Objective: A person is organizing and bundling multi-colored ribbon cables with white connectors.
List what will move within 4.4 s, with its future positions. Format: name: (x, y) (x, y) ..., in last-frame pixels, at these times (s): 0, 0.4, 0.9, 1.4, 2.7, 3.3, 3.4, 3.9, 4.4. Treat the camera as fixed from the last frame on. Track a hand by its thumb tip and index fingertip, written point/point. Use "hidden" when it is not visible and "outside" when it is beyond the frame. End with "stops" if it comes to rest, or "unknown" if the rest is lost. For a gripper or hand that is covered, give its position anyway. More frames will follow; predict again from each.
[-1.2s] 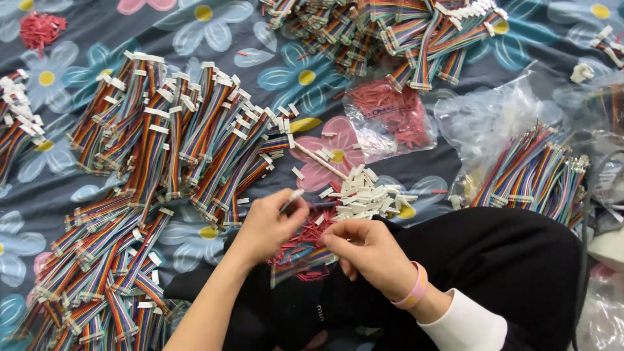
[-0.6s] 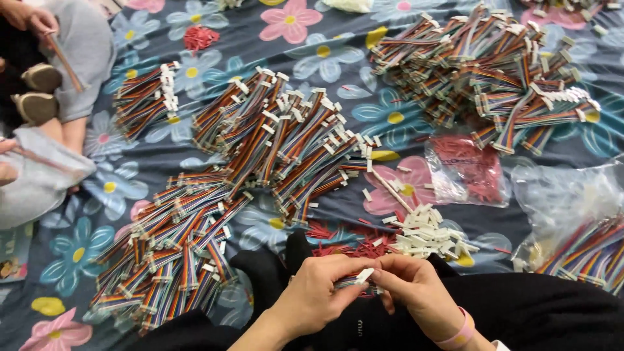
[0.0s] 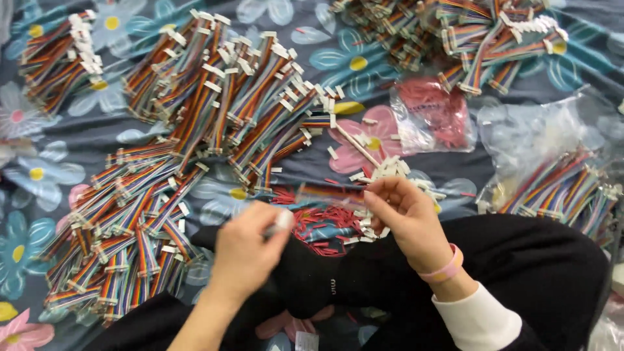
rainbow ribbon cable bunch with white connectors: (273, 229) (293, 233) (331, 261) (317, 241) (305, 245) (305, 246) (306, 246) (307, 241) (288, 233)
single rainbow ribbon cable: (333, 196) (348, 189) (354, 243) (352, 245) (330, 235) (329, 237) (333, 238) (331, 236) (308, 232)
left hand: (292, 224)/(291, 223) (313, 234)/(315, 228) (346, 279)/(359, 223) (341, 249)/(349, 220) (332, 248)/(352, 218) (334, 249)/(348, 221) (339, 251)/(348, 221) (347, 254)/(350, 221) (332, 242)/(338, 224)
right hand: (366, 198)/(367, 195) (369, 191)/(369, 185) (358, 225)/(349, 230) (356, 228)/(355, 209) (352, 234)/(354, 249) (350, 234)/(354, 248) (350, 235)/(353, 248) (349, 235)/(350, 248) (345, 237)/(336, 242)

